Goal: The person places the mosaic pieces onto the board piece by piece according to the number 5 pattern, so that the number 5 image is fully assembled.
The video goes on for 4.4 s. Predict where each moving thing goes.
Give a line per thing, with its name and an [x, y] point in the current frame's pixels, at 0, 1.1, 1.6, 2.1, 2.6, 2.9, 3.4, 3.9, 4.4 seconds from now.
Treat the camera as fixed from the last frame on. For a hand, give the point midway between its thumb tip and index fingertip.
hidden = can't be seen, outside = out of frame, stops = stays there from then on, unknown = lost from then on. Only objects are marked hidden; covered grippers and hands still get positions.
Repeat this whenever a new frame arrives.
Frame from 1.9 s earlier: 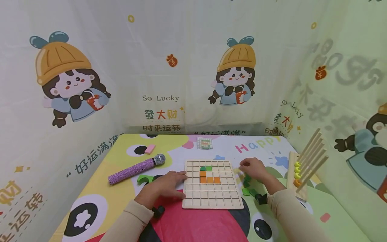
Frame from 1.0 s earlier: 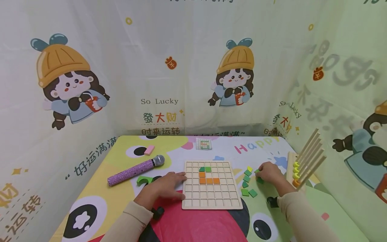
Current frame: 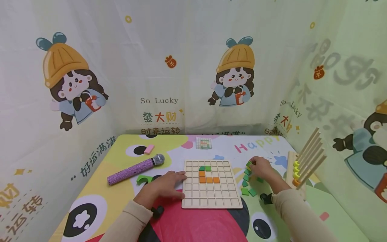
light green square tile: [249, 165] [220, 167] [215, 167] stops
right hand: [252, 166] [221, 167] [217, 168] [216, 168] [225, 168] [239, 168] [263, 168] unknown

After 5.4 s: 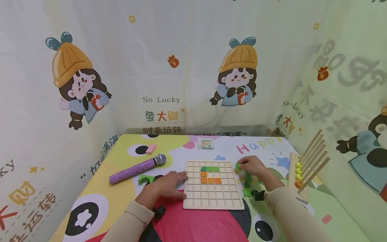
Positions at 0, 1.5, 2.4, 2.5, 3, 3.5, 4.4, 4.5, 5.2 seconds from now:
light green square tile: [238, 167] [222, 168] stops
yellow rounded tile: [252, 169] [252, 169] [252, 169] [252, 169] [252, 169] [252, 169] [251, 169] [248, 169] [228, 177]
right hand: [239, 167] [223, 168] [247, 166] [251, 166] [256, 169] [254, 171] [252, 171] [249, 171] [230, 178]

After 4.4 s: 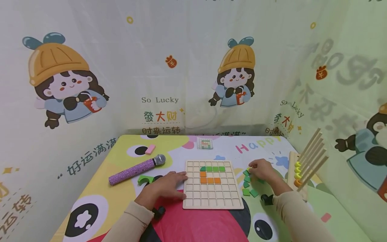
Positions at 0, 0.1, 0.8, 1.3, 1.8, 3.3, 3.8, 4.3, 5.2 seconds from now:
yellow rounded tile: [249, 168] [246, 169] [227, 176] [223, 179] stops
green square tile: [246, 173] [246, 173] hidden hidden hidden [246, 173] [245, 173] [245, 172] [226, 184]
right hand: [251, 170] [248, 171] [229, 177] [224, 181] [225, 183] [249, 176] [248, 174] [247, 173] [228, 185]

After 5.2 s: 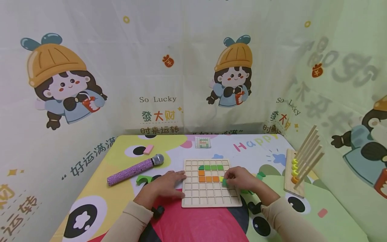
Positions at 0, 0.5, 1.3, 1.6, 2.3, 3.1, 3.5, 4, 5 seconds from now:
green square tile: [245, 177] [245, 177] [245, 177] [245, 177] [245, 177] [245, 177] [241, 177] [226, 187] [224, 192]
right hand: [226, 183] [225, 186] [224, 187] [225, 185] [246, 179] [247, 179] [243, 179] [229, 189] [226, 194]

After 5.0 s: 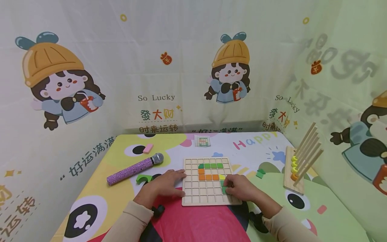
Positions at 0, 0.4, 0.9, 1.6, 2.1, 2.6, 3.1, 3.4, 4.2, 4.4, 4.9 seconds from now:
dark green rounded tile: [261, 171] [261, 171] [260, 171] [258, 171] [256, 166] [241, 176] [229, 191] [226, 193] [225, 198] stops
right hand: [226, 192] [228, 189] [253, 172] [262, 173] [256, 169] [243, 178] [231, 193] [229, 196] [228, 200] [228, 198] [255, 181]

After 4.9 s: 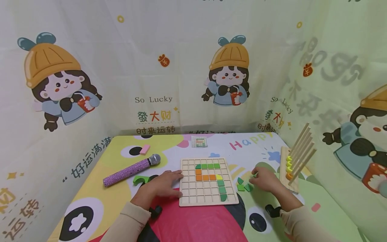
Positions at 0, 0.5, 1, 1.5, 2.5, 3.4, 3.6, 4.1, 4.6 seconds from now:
green square tile: [256, 175] [256, 175] [254, 175] [239, 177] [215, 198] stops
right hand: [251, 180] [260, 180] [256, 179] [241, 180] [218, 199] [217, 200] [217, 199] [238, 189] [250, 189]

